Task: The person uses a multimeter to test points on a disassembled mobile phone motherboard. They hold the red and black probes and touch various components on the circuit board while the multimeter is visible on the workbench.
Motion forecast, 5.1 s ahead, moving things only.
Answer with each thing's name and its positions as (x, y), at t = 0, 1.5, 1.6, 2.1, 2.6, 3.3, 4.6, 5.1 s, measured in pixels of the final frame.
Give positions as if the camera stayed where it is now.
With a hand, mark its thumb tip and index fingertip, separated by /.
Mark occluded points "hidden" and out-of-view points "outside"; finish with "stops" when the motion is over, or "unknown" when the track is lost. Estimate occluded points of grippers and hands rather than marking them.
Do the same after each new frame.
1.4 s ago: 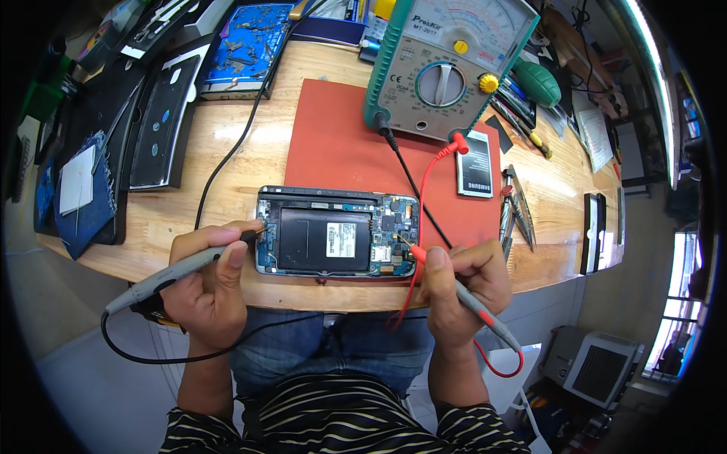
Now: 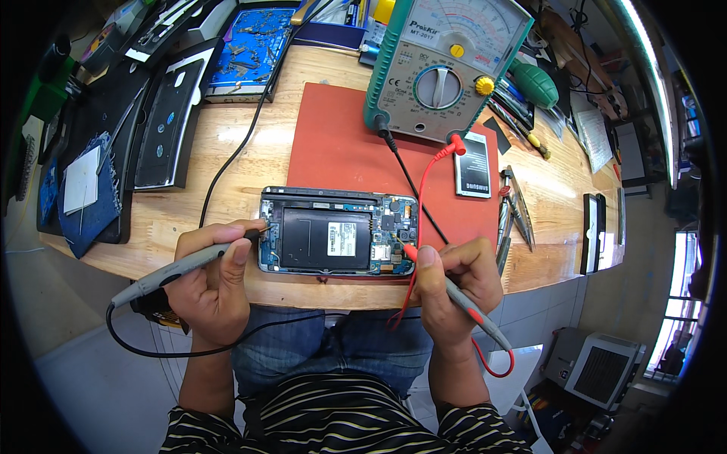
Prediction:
right hand: (419, 250)/(437, 269) (420, 248)/(438, 269) (420, 250)/(439, 270) (420, 250)/(437, 271) (422, 249)/(438, 269) (429, 243)/(443, 263) (436, 242)/(449, 259) (439, 243)/(452, 259)

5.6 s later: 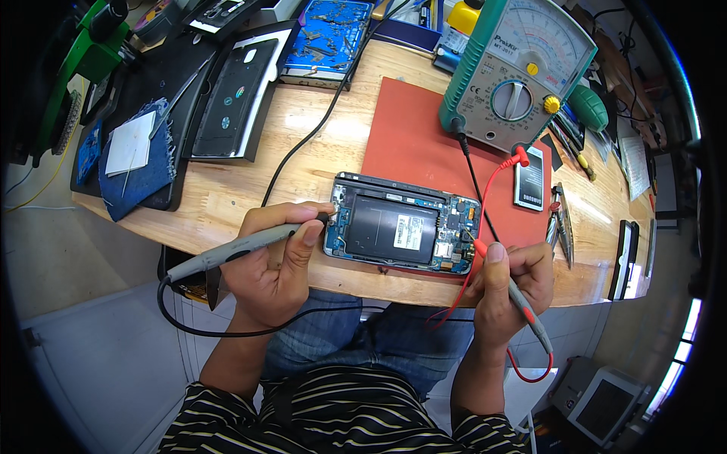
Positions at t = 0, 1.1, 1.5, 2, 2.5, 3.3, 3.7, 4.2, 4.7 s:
left hand: (316, 226)/(308, 209) (312, 222)/(304, 208) (309, 223)/(300, 210) (304, 225)/(297, 211) (307, 225)/(300, 211) (314, 227)/(305, 210) (315, 228)/(305, 212) (309, 225)/(300, 210) (302, 223)/(295, 209)

